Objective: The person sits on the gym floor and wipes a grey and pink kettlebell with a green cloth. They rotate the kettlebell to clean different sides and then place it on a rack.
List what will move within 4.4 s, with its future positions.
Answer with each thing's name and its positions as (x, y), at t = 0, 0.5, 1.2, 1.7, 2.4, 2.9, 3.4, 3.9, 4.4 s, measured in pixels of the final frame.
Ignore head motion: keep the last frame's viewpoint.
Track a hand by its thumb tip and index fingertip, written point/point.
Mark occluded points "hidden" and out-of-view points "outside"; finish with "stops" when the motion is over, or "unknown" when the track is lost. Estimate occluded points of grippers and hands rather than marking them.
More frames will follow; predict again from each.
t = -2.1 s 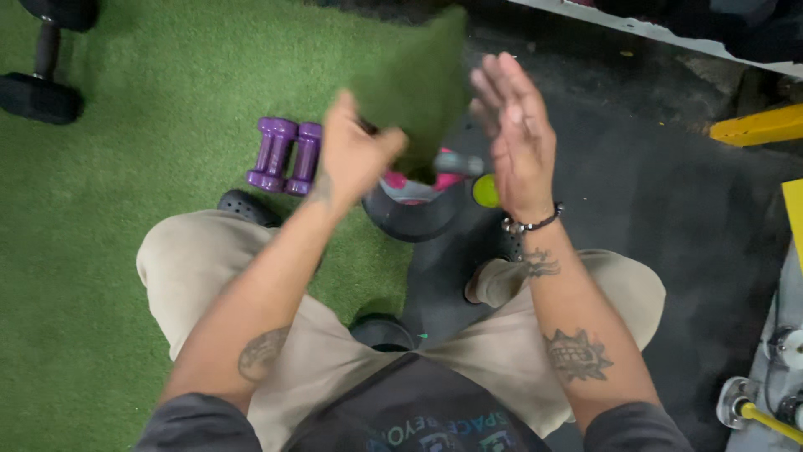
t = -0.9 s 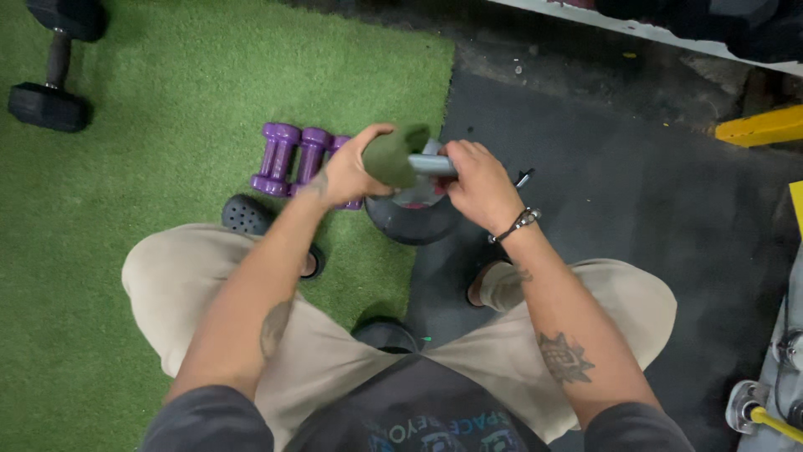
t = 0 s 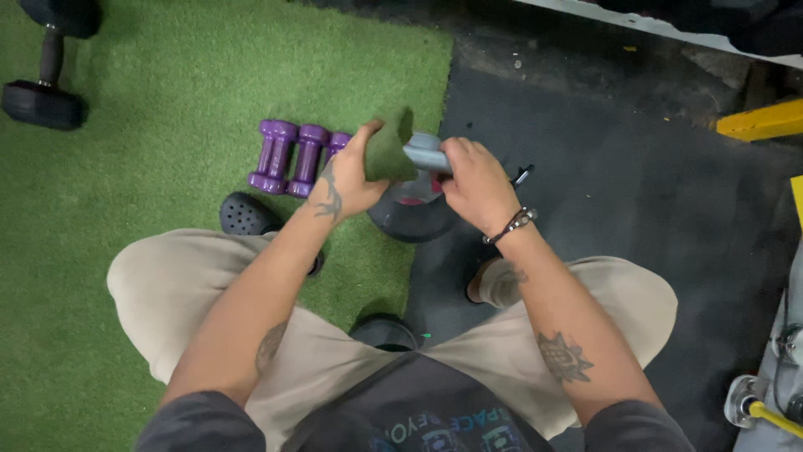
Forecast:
green cloth: (389, 148) (385, 151) (384, 143) (384, 176) (380, 184) (368, 176) (375, 182) (441, 222) (414, 166)
grey and pink kettlebell: (420, 169) (417, 170) (415, 170) (413, 159) (409, 158) (406, 163) (408, 159) (411, 167) hidden
left hand: (382, 183)/(385, 123) (403, 155)/(383, 142) (382, 180)/(377, 118) (396, 209)/(359, 164) (424, 226)/(432, 189) (443, 185)/(447, 141) (432, 200)/(441, 174) (418, 240)/(434, 211) (384, 137)/(374, 136)
right hand: (450, 181)/(444, 153) (445, 184)/(441, 157) (431, 186)/(435, 150) (438, 181)/(431, 148) (437, 187)/(430, 147) (427, 179)/(419, 150) (431, 172)/(425, 145) (439, 167)/(440, 140) (478, 184)/(435, 137)

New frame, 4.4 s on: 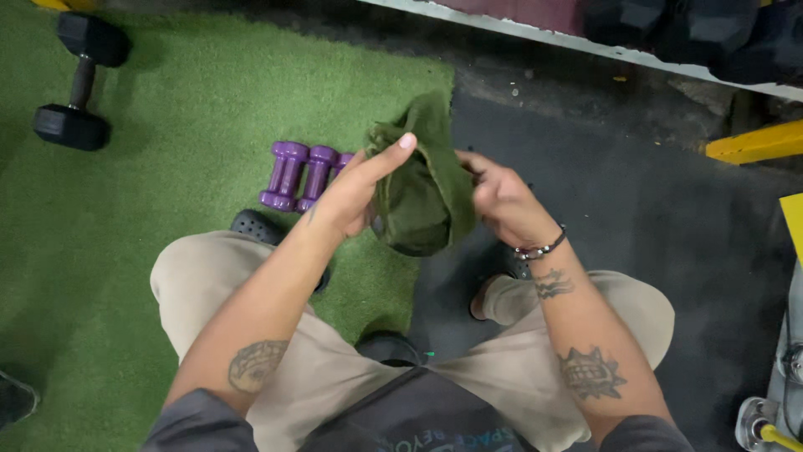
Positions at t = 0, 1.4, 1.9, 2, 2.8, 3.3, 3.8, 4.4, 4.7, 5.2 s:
green cloth: (422, 178) (442, 158) (451, 164) (455, 184) (426, 183) (416, 167) (414, 164) (405, 190) (408, 179) (412, 160)
grey and pink kettlebell: hidden hidden hidden hidden (402, 216) (407, 203) (414, 206) (412, 198) (411, 195) (409, 189)
left hand: (396, 151)/(384, 152) (440, 246)/(461, 142) (450, 204)/(437, 142) (430, 210)/(443, 163) (431, 182)/(407, 144) (420, 180)/(414, 162) (400, 183)/(418, 145) (385, 200)/(392, 186) (393, 197)/(387, 172) (386, 174)/(403, 158)
right hand: (482, 191)/(441, 153) (494, 185)/(455, 146) (460, 214)/(458, 157) (465, 225)/(464, 143) (452, 163)/(444, 129) (409, 205)/(427, 141) (425, 205)/(426, 185) (412, 214)/(424, 193) (429, 207)/(427, 173) (431, 156)/(422, 135)

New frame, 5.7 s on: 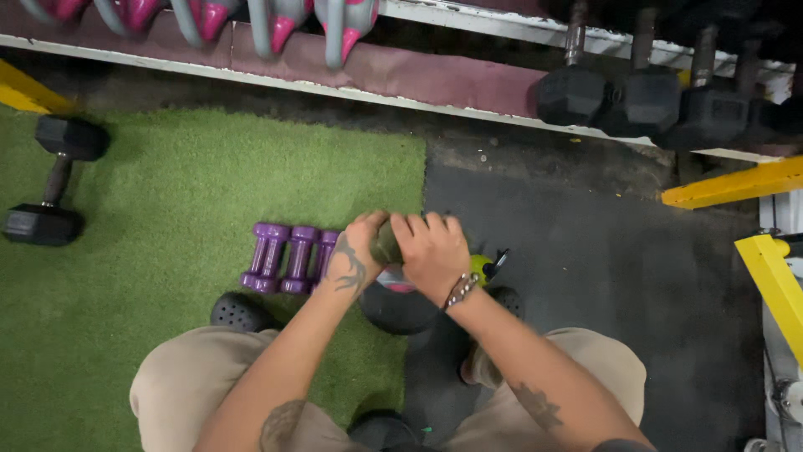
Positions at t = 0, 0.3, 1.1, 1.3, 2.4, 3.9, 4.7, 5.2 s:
green cloth: (390, 242) (404, 247) (408, 241) (462, 232) (441, 250) (433, 267) (434, 274) (427, 268)
grey and pink kettlebell: (397, 275) (399, 273) (409, 266) (409, 257) (406, 253) (396, 249) (391, 260) (386, 259)
left hand: (394, 241)/(394, 219) (389, 251)/(400, 217) (387, 252)/(394, 218) (376, 252)/(390, 227) (400, 254)/(386, 237) (391, 260)/(384, 255) (394, 250)/(379, 259) (390, 244)/(379, 260)
right hand: (414, 245)/(396, 218) (405, 277)/(406, 254) (410, 272)/(405, 235) (459, 262)/(455, 213) (438, 267)/(437, 240) (447, 287)/(432, 242) (448, 291)/(424, 251) (442, 287)/(415, 249)

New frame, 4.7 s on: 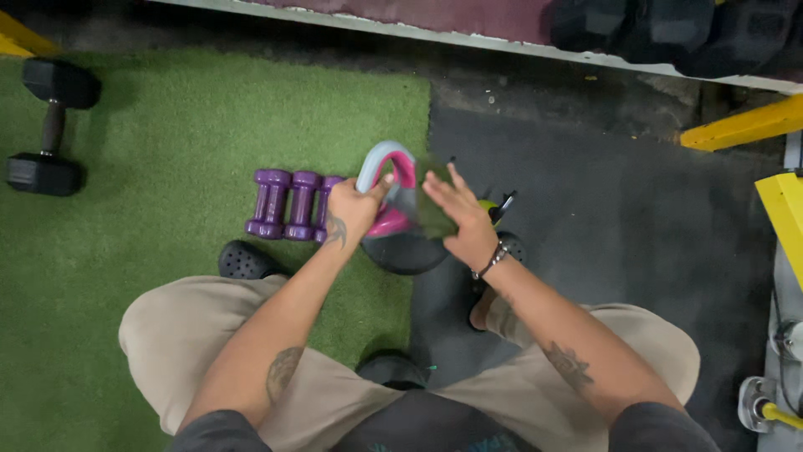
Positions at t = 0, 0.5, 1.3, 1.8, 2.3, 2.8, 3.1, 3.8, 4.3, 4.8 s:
green cloth: (435, 208) (429, 204) (452, 191) (458, 210) (451, 226) (413, 230) (400, 248) (402, 259) (439, 191) (381, 237)
grey and pink kettlebell: (391, 196) (387, 195) (404, 199) (420, 226) (411, 233) (380, 237) (376, 237) (387, 231) (404, 246) (383, 237)
left hand: (395, 185)/(379, 196) (391, 180)/(380, 198) (382, 203)/(375, 196) (398, 222)/(394, 212) (391, 173)/(363, 179) (377, 216)/(357, 192) (389, 201)/(375, 193) (403, 193)/(391, 184) (410, 186)/(393, 186) (363, 166)/(406, 179)
right hand: (450, 227)/(425, 183) (444, 224)/(415, 182) (462, 207)/(443, 169) (461, 221)/(442, 190) (458, 238)/(440, 199) (429, 246)/(394, 211) (395, 266)/(382, 247) (395, 266)/(381, 238) (440, 199)/(444, 161) (392, 263)/(362, 222)

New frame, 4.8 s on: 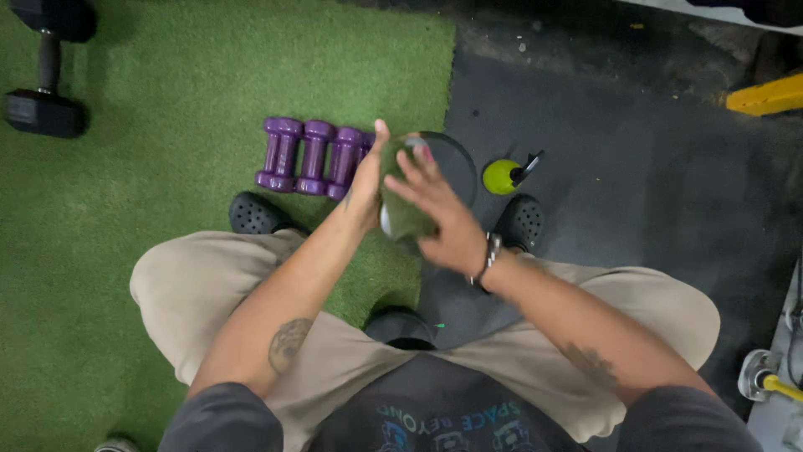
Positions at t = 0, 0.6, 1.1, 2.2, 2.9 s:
green cloth: (404, 195) (414, 201) (447, 171) (441, 175) (445, 159)
grey and pink kettlebell: (406, 195) (436, 191) (427, 209) (417, 212) (421, 217)
left hand: (390, 114)/(434, 132) (412, 124)/(408, 127) (460, 147)/(436, 140) (419, 178)/(408, 173) (433, 189)/(418, 180)
right hand: (413, 223)/(385, 178) (420, 246)/(407, 176) (435, 184)/(436, 132) (457, 203)/(443, 145) (465, 190)/(433, 141)

